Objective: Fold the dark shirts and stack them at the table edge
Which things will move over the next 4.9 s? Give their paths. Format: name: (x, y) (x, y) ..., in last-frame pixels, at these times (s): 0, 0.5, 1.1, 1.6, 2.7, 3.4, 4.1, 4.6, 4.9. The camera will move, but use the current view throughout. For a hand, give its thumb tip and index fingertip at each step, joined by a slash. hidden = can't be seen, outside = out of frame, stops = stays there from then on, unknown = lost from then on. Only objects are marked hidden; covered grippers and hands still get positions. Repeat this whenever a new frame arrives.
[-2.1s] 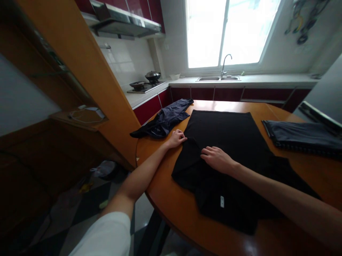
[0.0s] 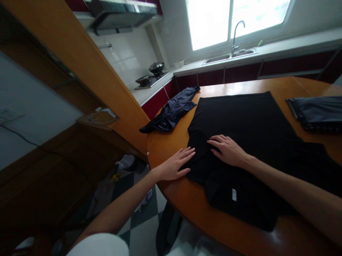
left hand: (190, 171)/(198, 155) (181, 169)/(182, 171) (200, 153)/(201, 140) (197, 124)/(192, 129) (207, 134)/(207, 125) (197, 131)/(198, 124) (190, 127)/(189, 128) (192, 130)/(189, 131) (190, 127)/(190, 127)

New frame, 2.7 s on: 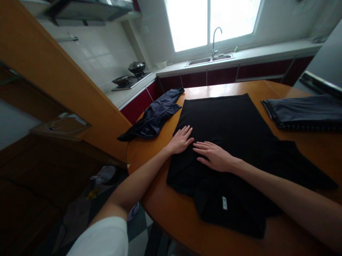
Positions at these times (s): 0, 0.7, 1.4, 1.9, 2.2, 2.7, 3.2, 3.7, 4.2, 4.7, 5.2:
black polo shirt: (223, 149) (223, 149) (224, 149) (224, 148) (223, 148) (223, 147) (219, 147) (217, 144) stops
left hand: (194, 139)/(193, 129) (184, 136)/(184, 128) (176, 132)/(175, 133) (178, 135)/(176, 136) (176, 132)/(176, 132) (181, 129)/(183, 130) (196, 139)/(200, 135) (194, 138)/(200, 134) (190, 139)/(199, 133) (199, 141)/(202, 133) (199, 141)/(202, 133)
right hand: (198, 159)/(191, 151) (199, 159)/(191, 150) (199, 158)/(191, 151) (199, 158)/(191, 150) (199, 158)/(191, 151) (199, 158)/(191, 150) (199, 157)/(192, 149) (199, 156)/(193, 149) (198, 154)/(193, 148) (291, 144)/(290, 140) (304, 158)/(301, 153)

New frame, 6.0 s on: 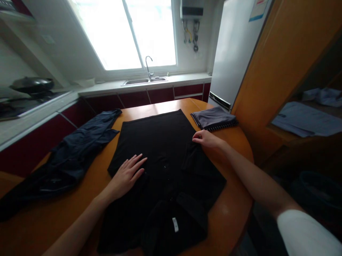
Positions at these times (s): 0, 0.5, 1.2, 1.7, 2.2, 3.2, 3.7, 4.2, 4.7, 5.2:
left hand: (143, 169)/(146, 158) (143, 169)/(146, 159) (185, 169)/(190, 166) (188, 162)/(187, 162) (192, 143)/(190, 141) (178, 164)/(184, 157) (132, 158)/(138, 154) (135, 160)/(141, 156) (137, 159)/(142, 156) (138, 159)/(142, 156)
right hand: (192, 139)/(192, 140) (196, 138)/(198, 139) (199, 136)/(198, 139) (197, 135)/(198, 141) (195, 140)/(196, 141) (196, 135)/(194, 135) (186, 146)/(182, 142) (191, 143)/(192, 142) (191, 140)/(191, 139) (179, 155)/(180, 142)

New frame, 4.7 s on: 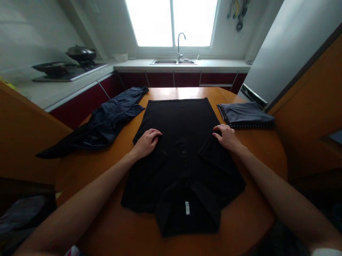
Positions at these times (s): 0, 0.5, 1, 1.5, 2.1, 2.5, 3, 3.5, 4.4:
left hand: (158, 138)/(163, 136) (159, 138)/(163, 135) (160, 138)/(164, 135) (160, 139)/(164, 135) (160, 138)/(164, 135) (160, 139)/(164, 136) (160, 137)/(163, 135) (122, 123)/(127, 120) (140, 137)/(136, 141)
right hand: (214, 132)/(214, 131) (199, 145)/(201, 132) (206, 137)/(201, 129) (215, 137)/(210, 139) (203, 149)/(200, 150) (201, 147)/(197, 145) (207, 135)/(210, 125) (221, 130)/(219, 132) (230, 134)/(222, 133)

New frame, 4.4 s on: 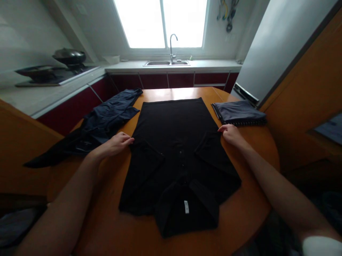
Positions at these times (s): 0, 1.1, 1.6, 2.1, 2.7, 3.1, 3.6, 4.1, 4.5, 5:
left hand: (135, 139)/(132, 144) (169, 154)/(174, 144) unknown
right hand: (225, 132)/(218, 131) (193, 153)/(186, 143) (196, 148)/(191, 138) unknown

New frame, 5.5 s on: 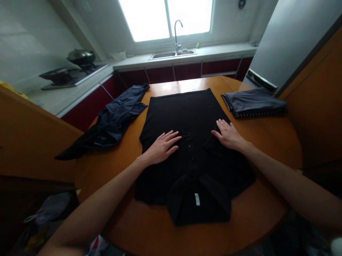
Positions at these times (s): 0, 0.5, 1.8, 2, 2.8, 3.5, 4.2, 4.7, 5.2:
right hand: (212, 131)/(216, 122) (214, 129)/(218, 120) (216, 125)/(222, 117) (216, 125)/(221, 116) (216, 155)/(208, 152) (223, 235)/(206, 191) (221, 225)/(207, 192) unknown

